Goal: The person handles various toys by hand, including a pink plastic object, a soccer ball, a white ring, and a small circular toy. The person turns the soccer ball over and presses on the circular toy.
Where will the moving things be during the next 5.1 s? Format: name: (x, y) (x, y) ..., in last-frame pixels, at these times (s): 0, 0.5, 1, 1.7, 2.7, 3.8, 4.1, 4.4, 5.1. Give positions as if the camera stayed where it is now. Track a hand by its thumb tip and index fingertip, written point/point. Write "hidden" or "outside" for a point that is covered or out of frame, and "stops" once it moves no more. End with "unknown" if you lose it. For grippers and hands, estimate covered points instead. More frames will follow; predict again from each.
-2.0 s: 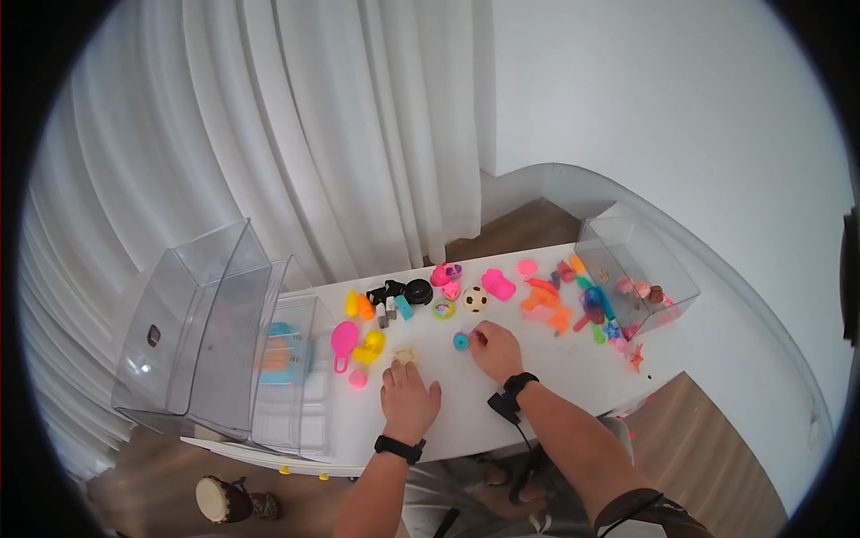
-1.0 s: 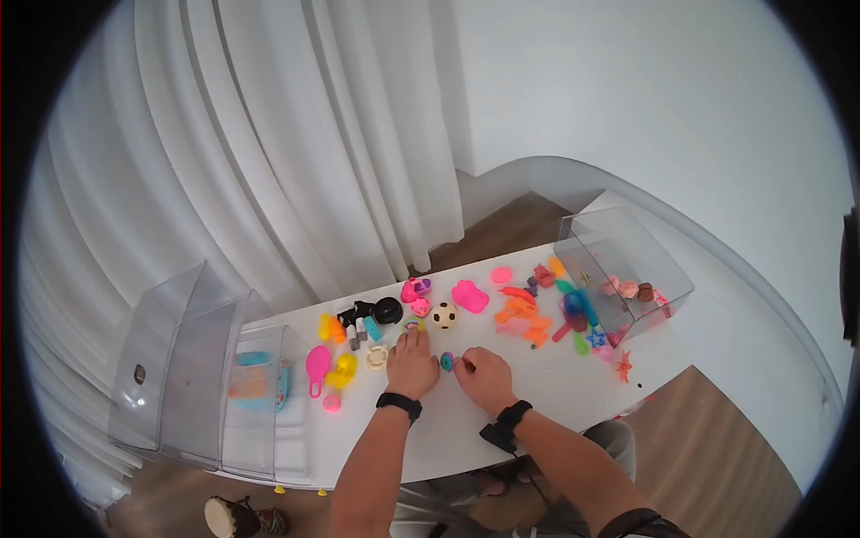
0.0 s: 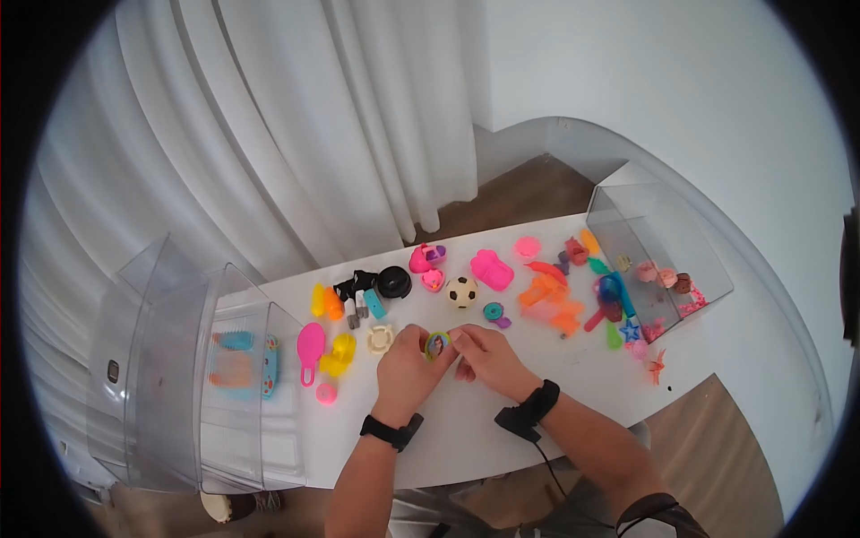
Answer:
green disc with princess picture: (435, 346) (435, 339) (434, 335) (436, 325) (434, 330) stops
left hand: (453, 353)/(427, 342) (451, 360)/(429, 326) (443, 360)/(431, 321) (448, 338)/(433, 314) (449, 355)/(440, 314) stops
right hand: (456, 337)/(454, 346) (440, 328)/(435, 342) (435, 328)/(436, 343) (445, 319)/(440, 333) (440, 333)/(437, 338) (436, 330)/(439, 340) (438, 318)/(439, 342) (433, 330)/(437, 343) (434, 328)/(435, 344)

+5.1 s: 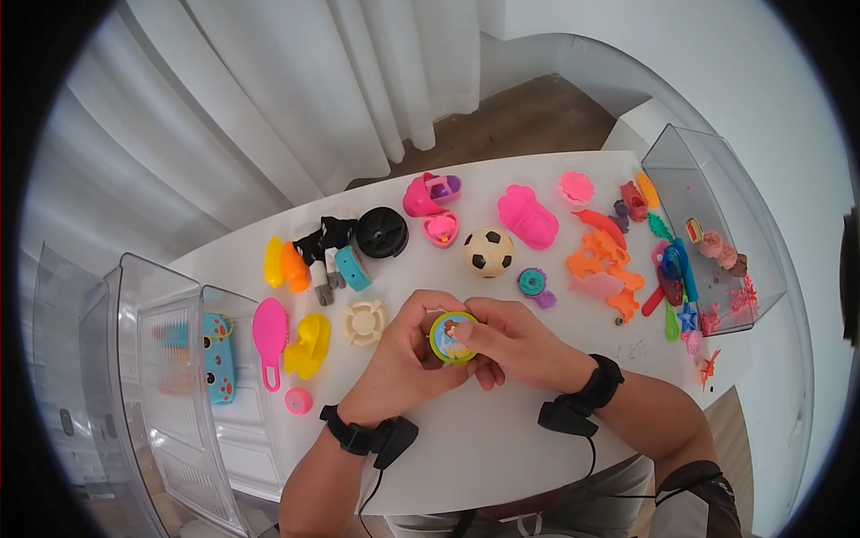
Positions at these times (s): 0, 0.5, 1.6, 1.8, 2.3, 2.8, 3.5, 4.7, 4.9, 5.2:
right hand: (454, 327)/(452, 341) (453, 326)/(452, 341) (455, 336)/(452, 340) (459, 351)/(449, 336) (450, 328)/(451, 340) (451, 318)/(443, 337) (455, 350)/(446, 335) (456, 317)/(448, 338) (456, 318)/(446, 338) (453, 326)/(445, 339)

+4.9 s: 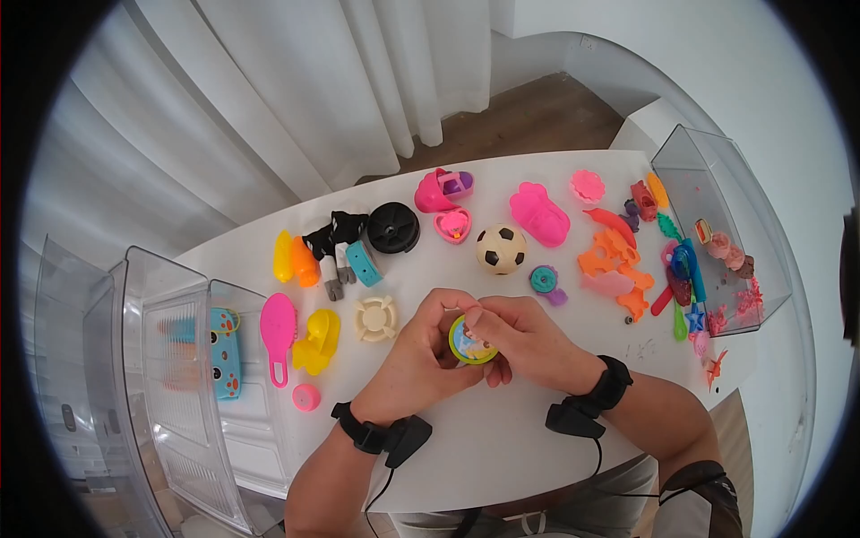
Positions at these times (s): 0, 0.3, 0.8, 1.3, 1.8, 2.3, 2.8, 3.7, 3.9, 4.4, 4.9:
green disc with princess picture: (473, 338) (470, 334) (464, 326) (473, 337) (469, 333) (466, 328) (449, 308) (465, 323) (460, 322) (464, 331) (467, 335)
left hand: (490, 372)/(477, 306) (489, 369)/(474, 304) (483, 362)/(464, 297) (487, 373)/(478, 305) (486, 370)/(475, 304) (483, 365)/(466, 300) (434, 298)/(461, 310) (473, 341)/(466, 323) (468, 336)/(458, 318) (466, 340)/(463, 324) (470, 340)/(467, 326)
right hand: (469, 314)/(457, 335) (466, 323)/(456, 335) (465, 347)/(460, 334) (466, 320)/(455, 334) (466, 323)/(456, 334) (464, 345)/(457, 334) (480, 307)/(474, 350) (488, 301)/(480, 332) (480, 306)/(477, 333) (482, 301)/(479, 335) (484, 298)/(479, 334)

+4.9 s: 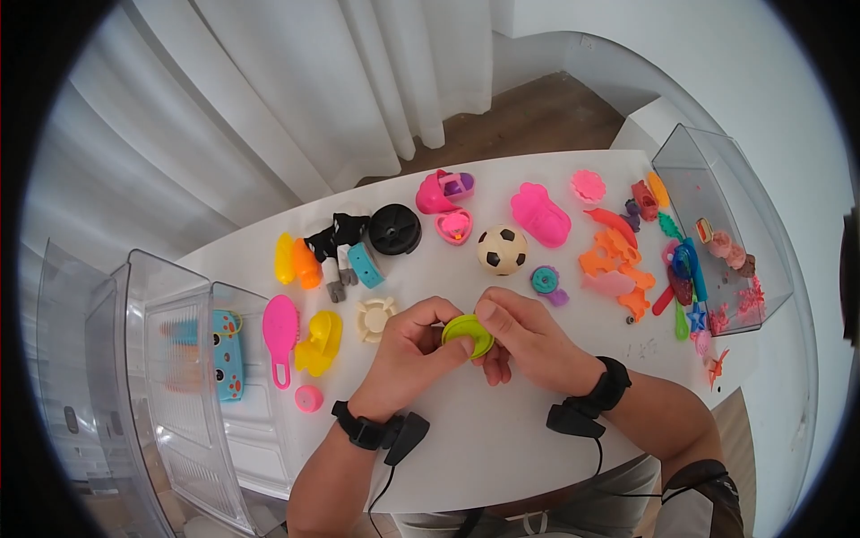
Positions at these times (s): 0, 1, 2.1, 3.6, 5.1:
green disc with princess picture: (468, 336) (477, 378) (499, 428) (521, 413) (494, 415)
left hand: (471, 341)/(468, 327) (485, 389)/(476, 387) (507, 437)/(502, 437) (509, 401)/(521, 409) (480, 384)/(497, 404)
right hand: (485, 299)/(480, 335) (541, 351)/(517, 358) (550, 414)/(539, 405) (530, 422)/(529, 407) (506, 422)/(502, 433)

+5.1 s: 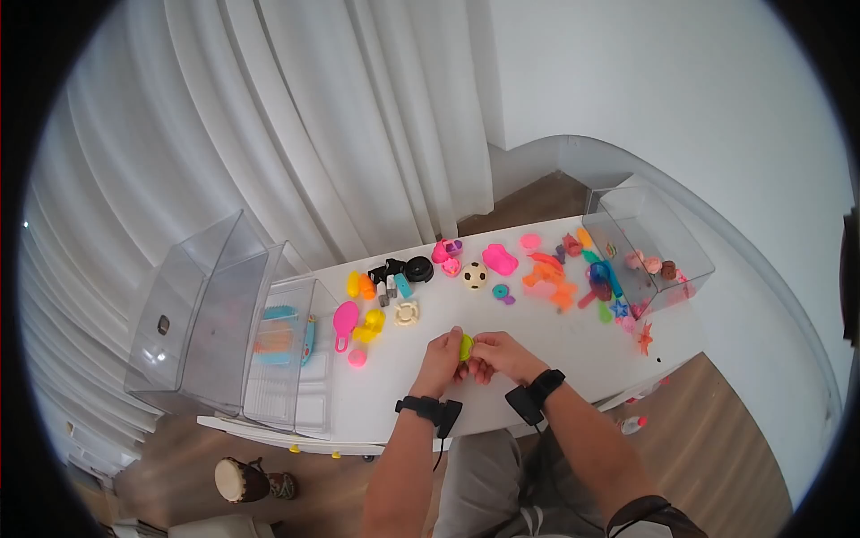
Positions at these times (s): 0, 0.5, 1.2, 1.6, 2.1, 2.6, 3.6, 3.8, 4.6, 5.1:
green disc with princess picture: (466, 348) (465, 348) (465, 332) (463, 341) (457, 334) (462, 340) (464, 344) stops
left hand: (457, 326)/(470, 349) (457, 327)/(470, 349) (468, 344)/(469, 325) (471, 352)/(472, 330) (469, 342)/(458, 325) (448, 333)/(456, 334) (456, 326)/(467, 346) (455, 327)/(466, 347) stops
right hand: (472, 347)/(472, 361) (472, 350)/(471, 361) (479, 335)/(473, 346) (469, 340)/(467, 357) (471, 326)/(470, 353) (472, 337)/(473, 353) (469, 348)/(468, 358) stops

